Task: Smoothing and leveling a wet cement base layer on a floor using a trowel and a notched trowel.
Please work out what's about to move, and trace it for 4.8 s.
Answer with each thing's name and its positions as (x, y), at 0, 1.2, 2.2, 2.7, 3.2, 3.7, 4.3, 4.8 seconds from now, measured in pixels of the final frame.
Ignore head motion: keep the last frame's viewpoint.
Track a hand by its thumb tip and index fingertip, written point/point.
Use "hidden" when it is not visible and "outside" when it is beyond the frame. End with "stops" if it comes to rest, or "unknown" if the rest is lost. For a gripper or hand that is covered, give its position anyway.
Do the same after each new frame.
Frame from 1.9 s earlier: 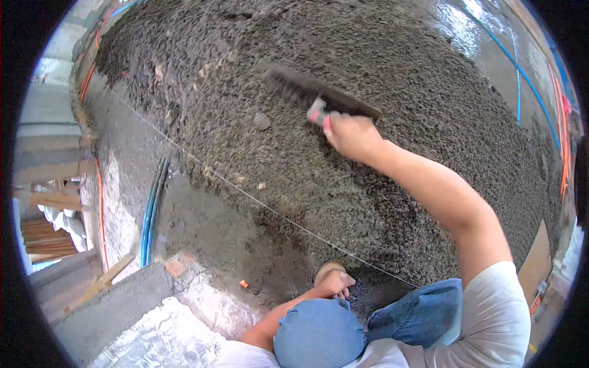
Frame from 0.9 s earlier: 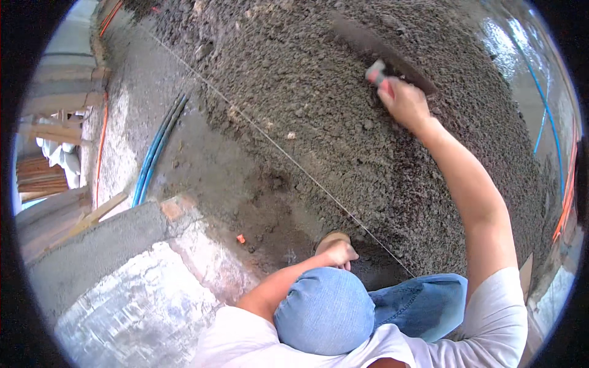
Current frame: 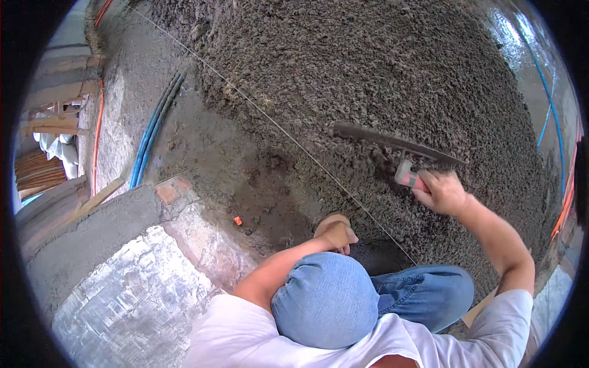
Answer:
notched steel trowel with pink handle: (400, 155) (296, 81) (483, 62) (501, 92) (527, 168) (526, 213) (479, 155) (444, 184)
left hand: (357, 239)/(348, 251) (350, 239)/(348, 247) (346, 238)/(342, 244) (336, 235)/(333, 240) (334, 231)/(329, 237) (327, 237)/(326, 236) (339, 233)/(334, 238) (337, 226)/(330, 235)
right hand: (416, 189)/(423, 180) (292, 111)/(301, 115) (462, 53)/(458, 62) (493, 91)/(486, 97) (522, 164)/(513, 168) (517, 208)/(514, 211) (466, 183)/(468, 179) (441, 216)/(446, 211)

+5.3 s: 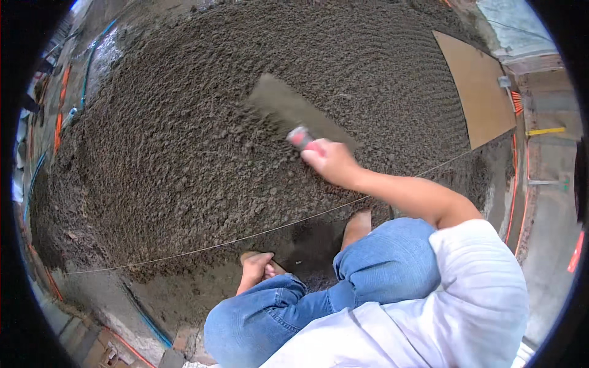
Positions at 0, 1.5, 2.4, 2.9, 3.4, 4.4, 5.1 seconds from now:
notched steel trowel with pink handle: (299, 118) (325, 173) (207, 157) (177, 143) (186, 202) (193, 115) (228, 218)
left hand: (269, 254)/(273, 259) (273, 252)/(277, 255) (275, 251)/(280, 256) (279, 249)/(282, 262) (279, 248)/(282, 260) (278, 250)/(282, 257) (281, 249)/(288, 253)
right hand: (308, 153)/(313, 152) (363, 198)/(364, 190) (246, 169)/(251, 164) (206, 152)/(204, 143) (218, 202)/(216, 193) (216, 143)/(222, 135) (263, 231)/(260, 221)

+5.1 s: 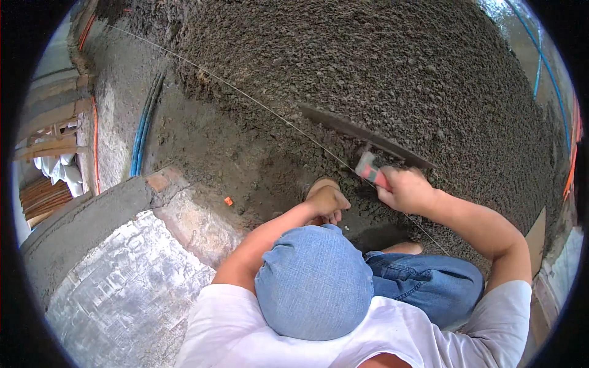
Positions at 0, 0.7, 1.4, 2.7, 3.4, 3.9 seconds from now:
notched steel trowel with pink handle: (366, 145) (342, 31) (308, 76) (451, 142) (399, 170) (443, 194)
left hand: (347, 204)/(345, 211) (351, 205)/(350, 210) (349, 204)/(348, 209) (343, 199)/(338, 207) (344, 197)/(334, 210) (339, 199)/(335, 205)
right hand: (383, 189)/(388, 180) (347, 69)/(354, 68) (318, 124)/(326, 123) (445, 184)/(453, 181) (406, 212)/(413, 204) (455, 239)/(456, 236)

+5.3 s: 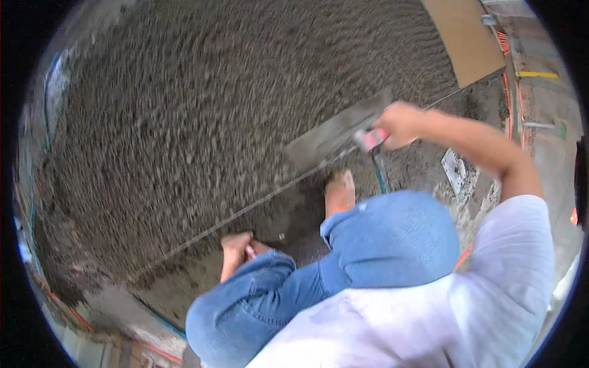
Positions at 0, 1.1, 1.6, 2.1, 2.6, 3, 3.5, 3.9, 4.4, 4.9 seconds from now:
notched steel trowel with pink handle: (345, 132) (187, 154) (186, 30) (306, 5) (224, 1) (138, 154) (254, 313) (332, 311) (332, 341) outside
left hand: (249, 239)/(249, 247) (249, 234)/(258, 242) (250, 241)/(252, 250) (249, 243)/(250, 241) (271, 257)/(273, 261) (272, 244)/(273, 254) (286, 311)/(289, 302) (346, 310)/(341, 305) (362, 323)/(346, 325) outside
right hand: (385, 143)/(382, 136) (220, 175)/(234, 162) (187, 49)/(206, 48) (309, 24)/(318, 32) (257, 29)/(267, 35) (181, 171)/(194, 156) (339, 351)/(318, 333) (480, 293)/(464, 285) (469, 288)/(457, 279) (545, 256)/(537, 234)

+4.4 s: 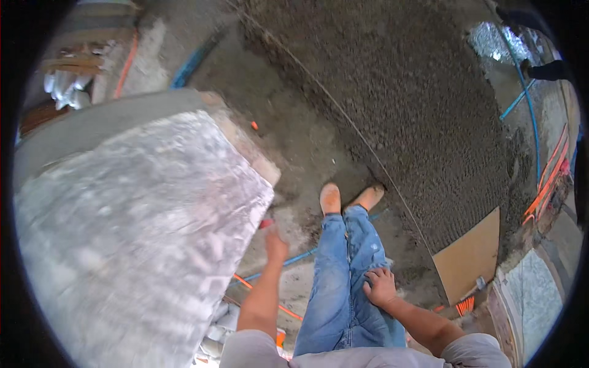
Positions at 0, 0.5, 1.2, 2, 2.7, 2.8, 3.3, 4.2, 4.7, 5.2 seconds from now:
notched steel trowel with pink handle: (268, 224) (258, 258) hidden hidden hidden hidden hidden hidden hidden hidden
left hand: (285, 240)/(276, 230) (226, 306)/(236, 288) (214, 193)/(217, 188) (130, 111)/(136, 108) (135, 112)/(141, 114) (125, 113)/(131, 116) (103, 120)/(103, 118) (90, 169)/(92, 166) (91, 232)/(95, 230) (94, 234)/(98, 232)
right hand: (365, 286)/(367, 275) (425, 286)/(425, 281) (466, 266)/(462, 263) outside unknown

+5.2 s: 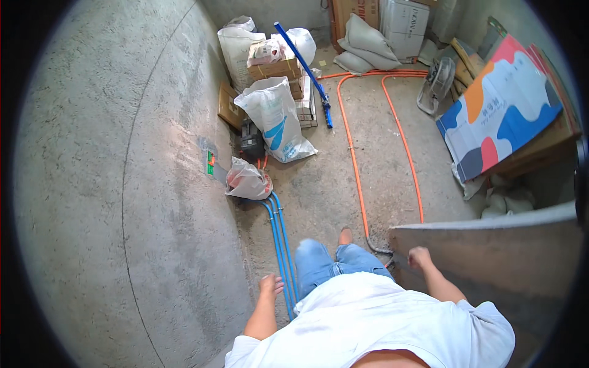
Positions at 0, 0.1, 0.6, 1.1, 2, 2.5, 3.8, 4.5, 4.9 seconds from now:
clear plastic bag of red pieces: hidden hidden hidden hidden hidden (231, 164) (227, 189) (238, 209) (238, 209)
left hand: (274, 273)/(274, 274) (266, 276)/(267, 278) (252, 176)/(253, 181) (258, 153)/(260, 160) (267, 151)/(270, 159) (291, 176)/(295, 183) (248, 212)/(245, 219) (242, 228)/(247, 238) (249, 194)/(249, 196)
right hand: (410, 256)/(410, 259) (411, 217)/(410, 220) (375, 152)/(375, 153) (312, 59)/(317, 55) (288, 40)/(291, 37) (309, 70)/(310, 73) (257, 166)/(256, 166) (266, 187)/(261, 192) (254, 188)/(264, 189)

